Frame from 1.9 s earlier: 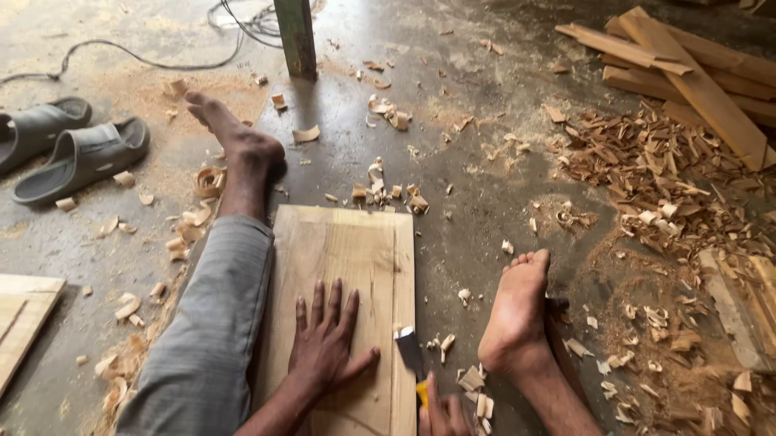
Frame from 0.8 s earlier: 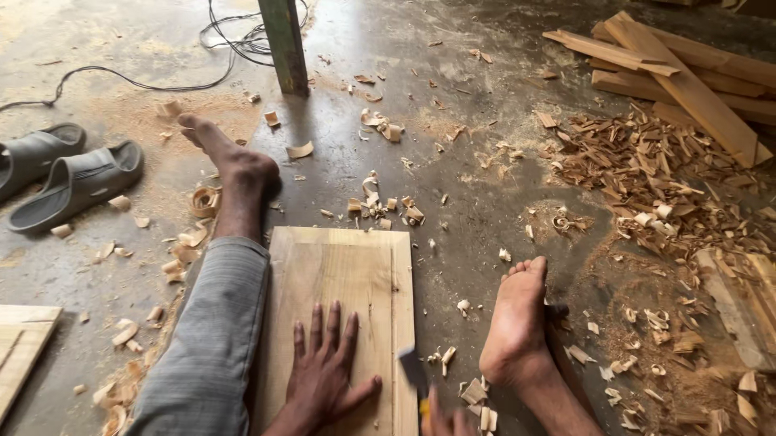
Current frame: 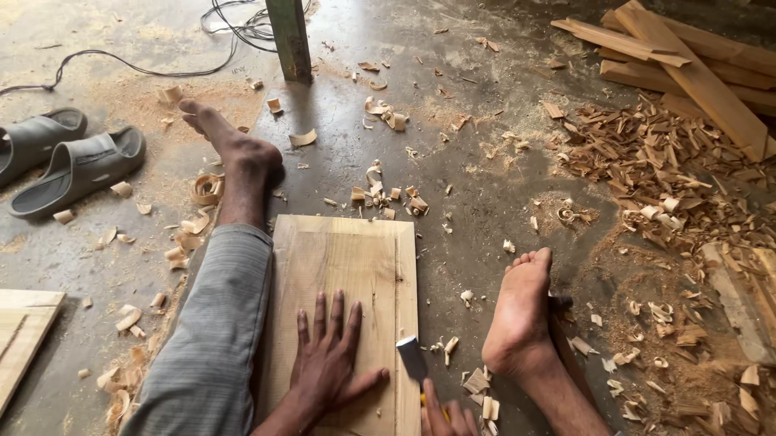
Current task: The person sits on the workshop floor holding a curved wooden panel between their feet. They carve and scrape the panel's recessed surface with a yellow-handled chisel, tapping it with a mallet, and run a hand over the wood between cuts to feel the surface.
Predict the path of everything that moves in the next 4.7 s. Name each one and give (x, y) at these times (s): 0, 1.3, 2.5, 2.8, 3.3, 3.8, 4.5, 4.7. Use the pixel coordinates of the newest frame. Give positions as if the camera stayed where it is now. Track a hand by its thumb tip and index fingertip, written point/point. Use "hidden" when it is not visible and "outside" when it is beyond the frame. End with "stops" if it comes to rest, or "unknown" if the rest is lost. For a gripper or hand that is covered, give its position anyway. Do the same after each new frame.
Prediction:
carved wooden panel with curved end: (339, 349) (340, 348) (342, 340) (338, 339) (338, 334) (341, 329) stops
yellow-handled chisel: (422, 385) (421, 349) (423, 336) (415, 284) (414, 277) (419, 260) (421, 286) (420, 287)
right hand: (543, 252)/(526, 260) (421, 383)/(426, 349) (421, 354)/(427, 321) (417, 301)/(422, 277) (416, 298)/(422, 272) (419, 275)/(424, 255) (421, 306)/(426, 279) (420, 304)/(427, 276)

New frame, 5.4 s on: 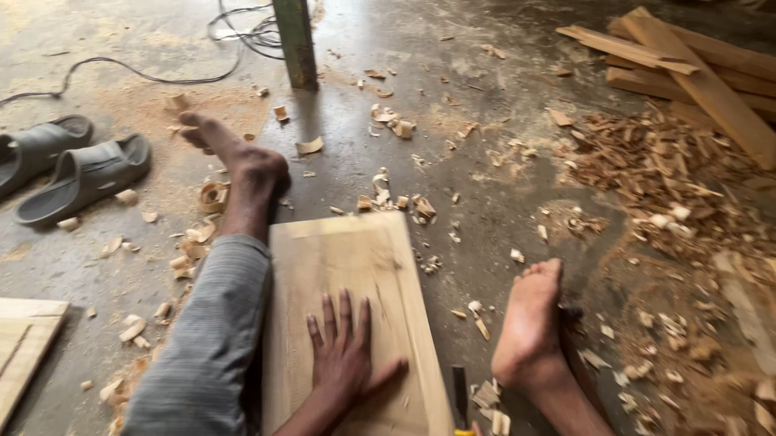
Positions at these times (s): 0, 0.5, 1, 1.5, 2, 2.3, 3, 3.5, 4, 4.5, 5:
carved wooden panel with curved end: (352, 343) (371, 313) (373, 332) (377, 341) (379, 356) (495, 400) (379, 354) (384, 376) (356, 351) (369, 347) (369, 347)
yellow-handled chisel: (463, 418) (450, 430) outside outside outside outside (483, 382) outside (445, 381) (396, 360) (404, 362)
left hand: (404, 360)/(360, 296) (352, 281)/(323, 245) (328, 331)/(286, 283) (315, 312)/(270, 278) (269, 261)/(226, 225) (201, 209)/(165, 170) (280, 292)/(243, 272) (314, 371)/(286, 348) (287, 376)/(256, 367) (386, 382)/(394, 378) (382, 366)/(397, 376)
right hand: (547, 271)/(537, 273) (545, 278)/(538, 277) (514, 320)/(544, 266) (516, 329)/(546, 273) (521, 324)/(554, 273) (611, 368)/(605, 327) (481, 327)/(503, 291) (530, 309)/(554, 261) (486, 330)/(511, 285) (538, 302)/(571, 265) (557, 295)/(569, 265)

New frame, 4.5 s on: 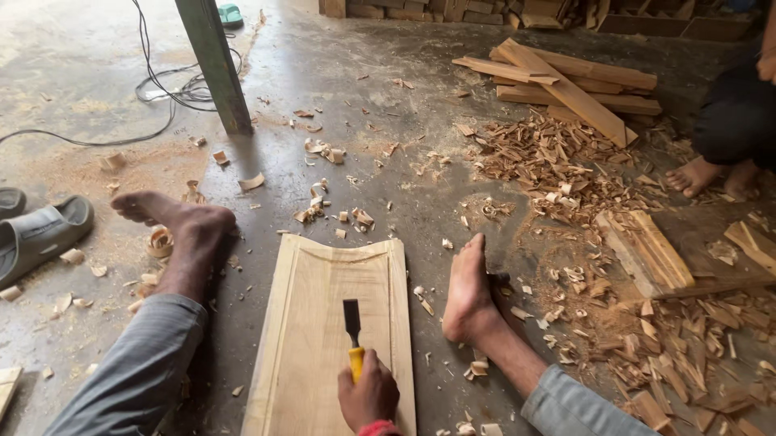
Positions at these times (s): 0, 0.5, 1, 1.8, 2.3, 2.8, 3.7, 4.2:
carved wooden panel with curved end: (332, 345) (332, 345) (332, 345) (334, 343) (311, 296) (308, 295) stops
yellow-handled chisel: (355, 348) (362, 347) (369, 344) (443, 404) (416, 404) (393, 404) (395, 377) (395, 369)
left hand: (352, 372)/(357, 365) (346, 358)/(360, 363) (353, 355)/(368, 350) (375, 385)/(342, 335) (354, 322)/(319, 286) (352, 313)/(316, 278) (349, 303)/(312, 268) (339, 303)/(309, 273)
right hand: (460, 273)/(477, 239) (469, 262)/(477, 239) (472, 252)/(462, 246) (477, 243)/(455, 231) (454, 261)/(453, 256) (470, 242)/(456, 249) (475, 255)/(463, 252) (475, 247)/(462, 245)

